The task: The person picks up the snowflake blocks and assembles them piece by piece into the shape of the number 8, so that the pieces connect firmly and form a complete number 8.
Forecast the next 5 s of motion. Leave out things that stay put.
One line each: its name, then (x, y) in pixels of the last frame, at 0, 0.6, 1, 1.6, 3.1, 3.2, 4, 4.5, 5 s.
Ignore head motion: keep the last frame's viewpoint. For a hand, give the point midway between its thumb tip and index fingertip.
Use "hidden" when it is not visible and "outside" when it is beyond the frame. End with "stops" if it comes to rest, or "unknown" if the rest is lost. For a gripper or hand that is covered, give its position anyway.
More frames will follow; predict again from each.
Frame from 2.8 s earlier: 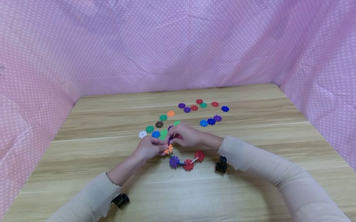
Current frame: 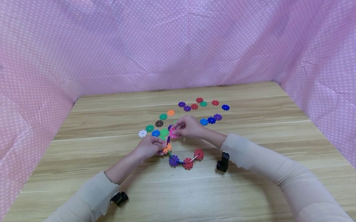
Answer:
multicolored snowflake block chain: (174, 161) (173, 162) (176, 163) (175, 162) (186, 164) stops
dark purple snowflake block: (168, 140) (170, 141) (172, 143) (172, 141) (172, 149) stops
pink snowflake block: (173, 133) (174, 135) (175, 137) (175, 138) (171, 142) stops
left hand: (164, 147) (164, 147) (168, 149) (167, 148) (167, 140) (168, 140) stops
right hand: (170, 133) (171, 135) (172, 136) (171, 137) (172, 139) (172, 139) (180, 130) (199, 120) (200, 121)

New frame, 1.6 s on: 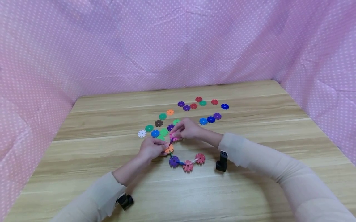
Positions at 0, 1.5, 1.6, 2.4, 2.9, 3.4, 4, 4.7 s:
multicolored snowflake block chain: (174, 162) (185, 164) stops
dark purple snowflake block: (171, 141) (171, 149) stops
light blue snowflake block: (203, 121) (203, 121) (203, 121) (203, 121) (203, 121) (201, 121) (198, 123) (181, 134)
left hand: (167, 148) (166, 139) (167, 140) stops
right hand: (171, 137) (171, 139) (171, 139) (180, 129) (198, 119) (199, 121) (197, 122) (182, 133)

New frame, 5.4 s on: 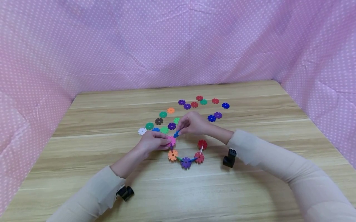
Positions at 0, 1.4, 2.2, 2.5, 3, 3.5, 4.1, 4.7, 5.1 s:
white snowflake block: hidden hidden (185, 127) (186, 127) (187, 126) (185, 127) (180, 129) stops
right hand: (177, 134) (175, 137) (183, 127) (184, 127) (184, 127) (183, 126) (178, 128) stops

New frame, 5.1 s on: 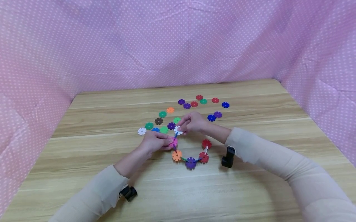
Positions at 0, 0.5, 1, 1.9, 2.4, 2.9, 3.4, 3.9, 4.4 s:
multicolored snowflake block chain: (191, 163) (202, 164) (202, 164) (199, 164) stops
dark purple snowflake block: (175, 149) (182, 157) (182, 157) (179, 158) stops
pink snowflake block: (174, 143) (177, 152) (177, 153) stops
light blue snowflake block: (176, 136) (177, 145) stops
white snowflake block: (178, 130) (176, 138) stops
dark blue snowflake block: (211, 118) (211, 118) (211, 118) (211, 118) (211, 118) (211, 117) (209, 119) (195, 124) (186, 130)
left hand: (171, 141) (173, 150) (169, 140) stops
right hand: (177, 130) (173, 137) (174, 136) (182, 128) (205, 111) (210, 117) (208, 118) (194, 123) (186, 129)

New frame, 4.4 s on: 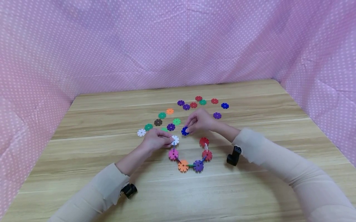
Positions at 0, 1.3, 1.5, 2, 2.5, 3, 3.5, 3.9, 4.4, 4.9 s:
dark blue snowflake block: (185, 131) (178, 135) (179, 135) (179, 136) stops
purple snowflake block: (217, 115) (217, 115) (217, 115) (217, 115) (217, 115) (215, 114) (201, 121) (189, 128) (186, 132) (186, 133)
right hand: (185, 130) (177, 136) (179, 135) (201, 119) (216, 115) (215, 115) (200, 120) (188, 127) (184, 132) (184, 133)

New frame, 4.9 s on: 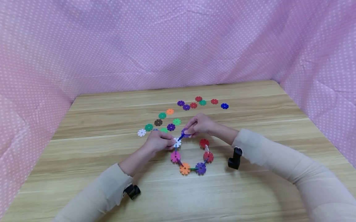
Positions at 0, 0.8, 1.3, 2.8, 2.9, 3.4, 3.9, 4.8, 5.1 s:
multicolored snowflake block chain: (201, 168) (209, 164) (209, 163) (208, 163) stops
dark purple snowflake block: (180, 163) (189, 165) (189, 166) (187, 166) stops
pink snowflake block: (176, 157) (182, 162) (182, 163) (181, 164) stops
light blue snowflake block: (176, 150) (179, 155) (179, 157) (177, 157) stops
white snowflake block: (177, 142) (177, 148) (175, 150) (174, 151) stops
dark blue snowflake block: (181, 137) (179, 141) (177, 143) (176, 143) stops
purple snowflake block: (186, 133) (182, 136) (180, 137) (179, 137) stops
right hand: (184, 132) (180, 135) (179, 135) (193, 125) (197, 122) (211, 109) (223, 103) (224, 107) (222, 108)

